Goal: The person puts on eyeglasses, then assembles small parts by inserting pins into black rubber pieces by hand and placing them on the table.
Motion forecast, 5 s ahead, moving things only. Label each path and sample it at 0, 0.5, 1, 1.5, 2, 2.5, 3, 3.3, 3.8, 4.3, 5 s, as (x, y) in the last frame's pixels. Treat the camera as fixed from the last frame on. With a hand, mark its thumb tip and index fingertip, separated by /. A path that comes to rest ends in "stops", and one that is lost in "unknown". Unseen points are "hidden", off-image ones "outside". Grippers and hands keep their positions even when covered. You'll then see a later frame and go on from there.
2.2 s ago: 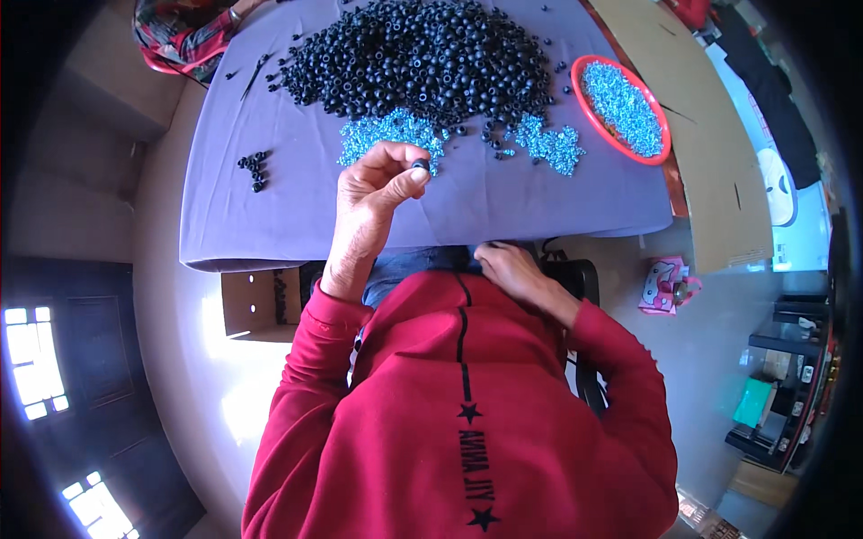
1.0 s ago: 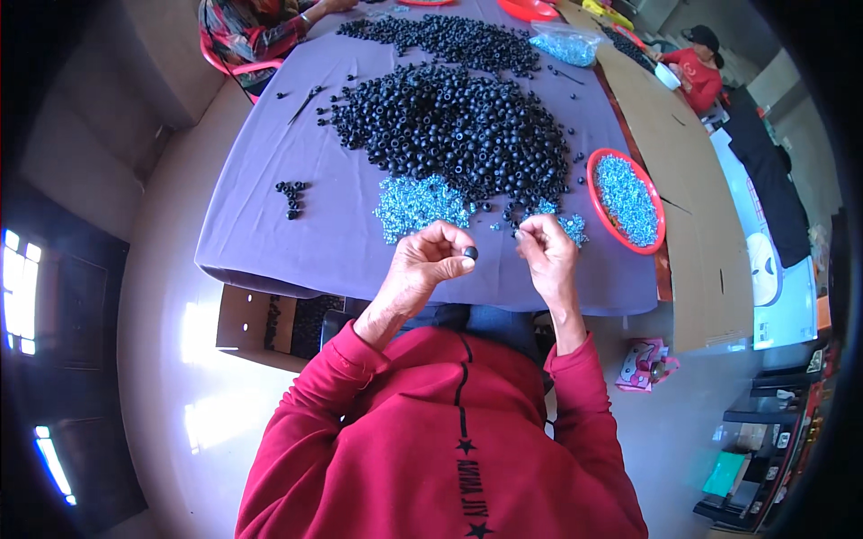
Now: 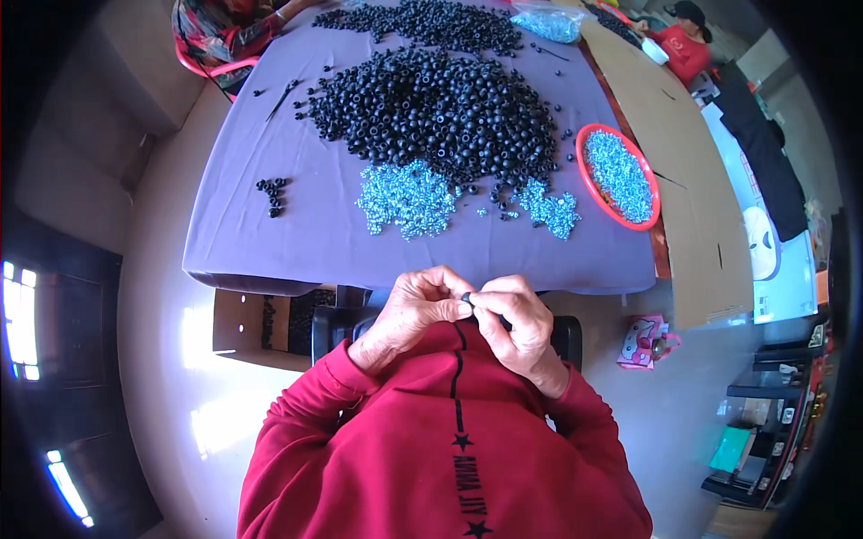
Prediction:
black rubber piece: (468, 298) (463, 279) (468, 265) (474, 251) (479, 236) (486, 243) (480, 243) (468, 243) (470, 256) (459, 251) (450, 232)
left hand: (468, 310)/(468, 295) (459, 280)/(463, 279) (460, 240)/(464, 235) (475, 233)/(477, 238) (469, 231)/(483, 226) (479, 245)/(487, 234) (473, 243)/(480, 237) (462, 247)/(474, 242) (462, 252)/(470, 248) (452, 253)/(458, 249) (442, 234)/(451, 225)
right hand: (483, 304)/(482, 298) (492, 216)/(489, 206) (484, 234)/(486, 229) (492, 242)/(494, 235) (507, 234)/(507, 229) (503, 240)/(504, 234) (519, 231)/(522, 225) (503, 230)/(503, 225) (486, 267)/(478, 251) (493, 181)/(488, 178) (493, 171)/(492, 176)

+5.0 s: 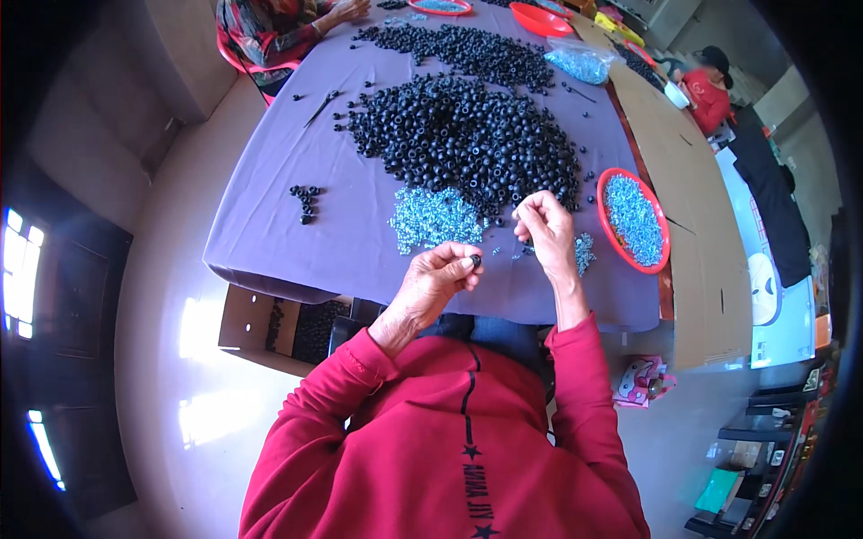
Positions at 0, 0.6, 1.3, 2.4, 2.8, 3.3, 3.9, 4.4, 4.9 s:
black rubber piece: (476, 260) (492, 268) (491, 268) (497, 274) (494, 277) (490, 289) hidden hidden (286, 190)
small black cap: (516, 214) (504, 264) (514, 262) (500, 272) hidden hidden hidden hidden hidden
left hand: (469, 262)/(477, 254) (484, 271)/(489, 262) (483, 271)/(487, 263) (490, 278)/(489, 269) (486, 278)/(488, 274) (484, 290)/(487, 290) (404, 239)/(406, 233) (289, 172)/(282, 167) (339, 127)/(338, 127)
right hand: (520, 206)/(519, 211) (515, 256)/(510, 258) (521, 262)/(516, 257) (503, 276)/(509, 272) (493, 289)/(500, 271) (492, 289)/(497, 292) (481, 289)/(499, 259) (496, 295)/(498, 282) (497, 298)/(496, 289)

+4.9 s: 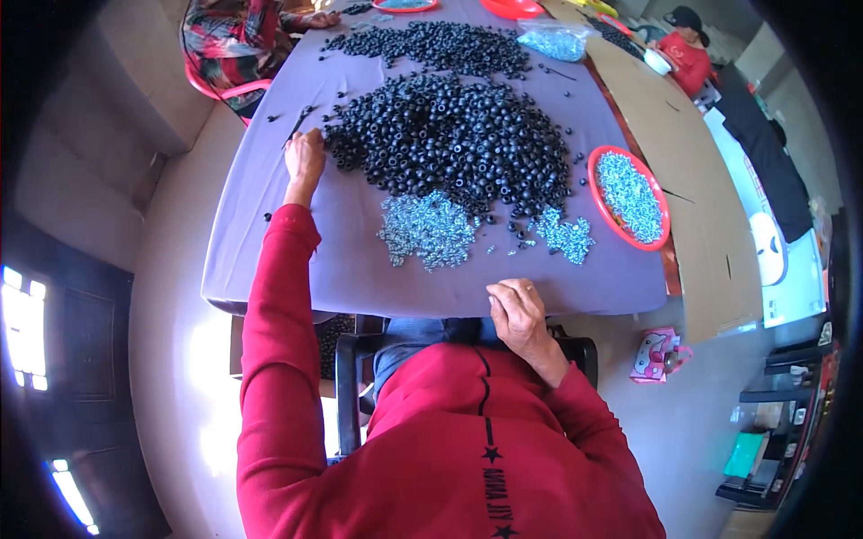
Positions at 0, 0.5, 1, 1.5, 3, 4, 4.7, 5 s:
black rubber piece: hidden hidden (485, 222) (510, 246) (524, 267) (465, 212) (480, 218) (490, 225)
small blue pin: hidden hidden (508, 245) (534, 254) (532, 267) hidden hidden hidden
left hand: (319, 140)/(318, 141) (409, 162)/(417, 161) (479, 226)/(485, 218) (514, 258)/(505, 240) (524, 280)/(520, 264) (460, 218)/(462, 210) (475, 222)/(479, 213) (485, 230)/(490, 220)
right hand: (498, 296)/(496, 288) (500, 251)/(496, 243) (512, 245)/(515, 240) (546, 256)/(548, 252) (539, 272)/(542, 267) (524, 254)/(518, 247) (527, 249)/(522, 239) (527, 249)/(525, 242)

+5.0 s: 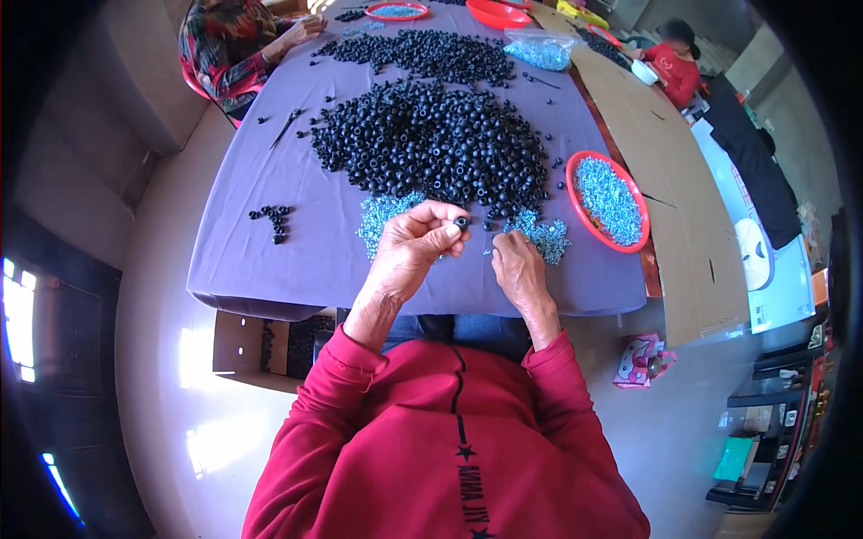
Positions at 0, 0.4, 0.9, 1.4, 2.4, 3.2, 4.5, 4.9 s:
black rubber piece: (461, 222) (478, 237) (501, 259) (497, 257) (496, 261) (299, 202) (258, 200) (258, 200)
left hand: (456, 227)/(461, 217) (475, 241)/(476, 233) (498, 267)/(497, 257) (496, 264)/(495, 256) (494, 262)/(495, 260) (303, 206)/(299, 200) (372, 191)/(368, 178) (406, 201)/(403, 190)

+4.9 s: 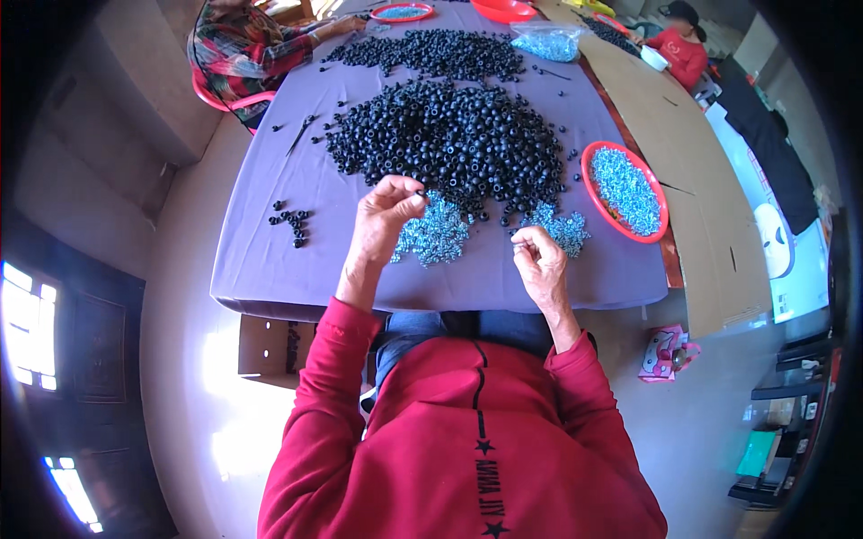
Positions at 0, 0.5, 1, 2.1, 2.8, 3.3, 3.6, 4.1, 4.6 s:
black rubber piece: (422, 193) (507, 248) (518, 259) (433, 198) (411, 193) (379, 186) (392, 186) (473, 217) (512, 248)
small blue pin: (515, 243) (520, 253) (525, 259) hidden hidden hidden hidden hidden hidden
small black cap: hidden hidden hidden hidden hidden hidden hidden (505, 215) (521, 243)
left hand: (422, 200)/(419, 189) (504, 261)/(500, 245) (521, 271)/(518, 257) (429, 199)/(437, 190) (412, 192)/(422, 182) (388, 186)/(392, 174) (403, 186)/(407, 176) (476, 219)/(479, 211) (513, 253)/(514, 241)
right hand: (521, 248)/(519, 241) (525, 256)/(529, 251) (527, 263)/(532, 260) (504, 240)/(505, 238) (517, 214)/(514, 210) (488, 212)/(484, 207) (481, 210)/(483, 205) (514, 214)/(512, 205) (528, 246)/(526, 238)

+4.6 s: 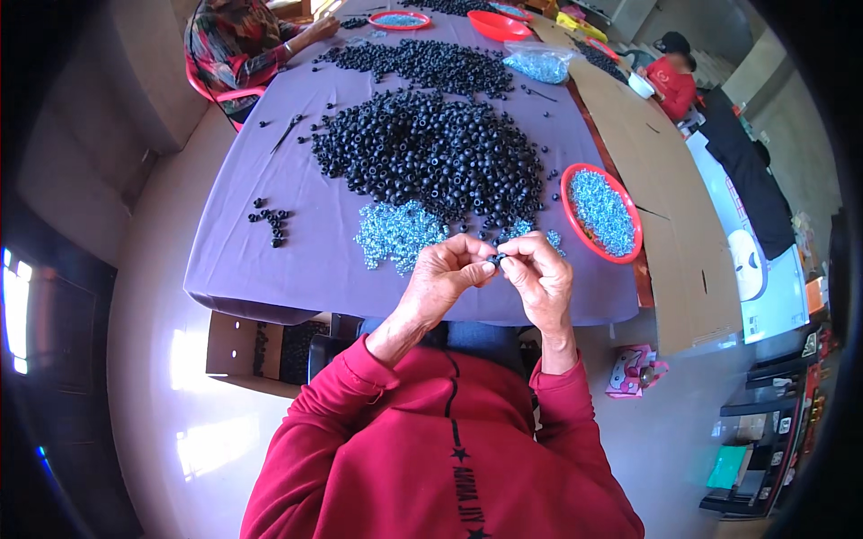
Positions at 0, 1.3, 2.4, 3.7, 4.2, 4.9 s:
black rubber piece: (494, 260) (490, 277) (299, 215) stops
left hand: (492, 265)/(494, 254) (487, 277)/(486, 274) (295, 219)/(291, 207) (487, 249)/(485, 244) (488, 254)/(487, 248) (483, 261)/(484, 256)
right hand: (507, 260)/(506, 251) (488, 275)/(492, 267) (450, 246)/(458, 245) (496, 251)/(498, 242) (502, 245)/(496, 254) (514, 247)/(514, 244)

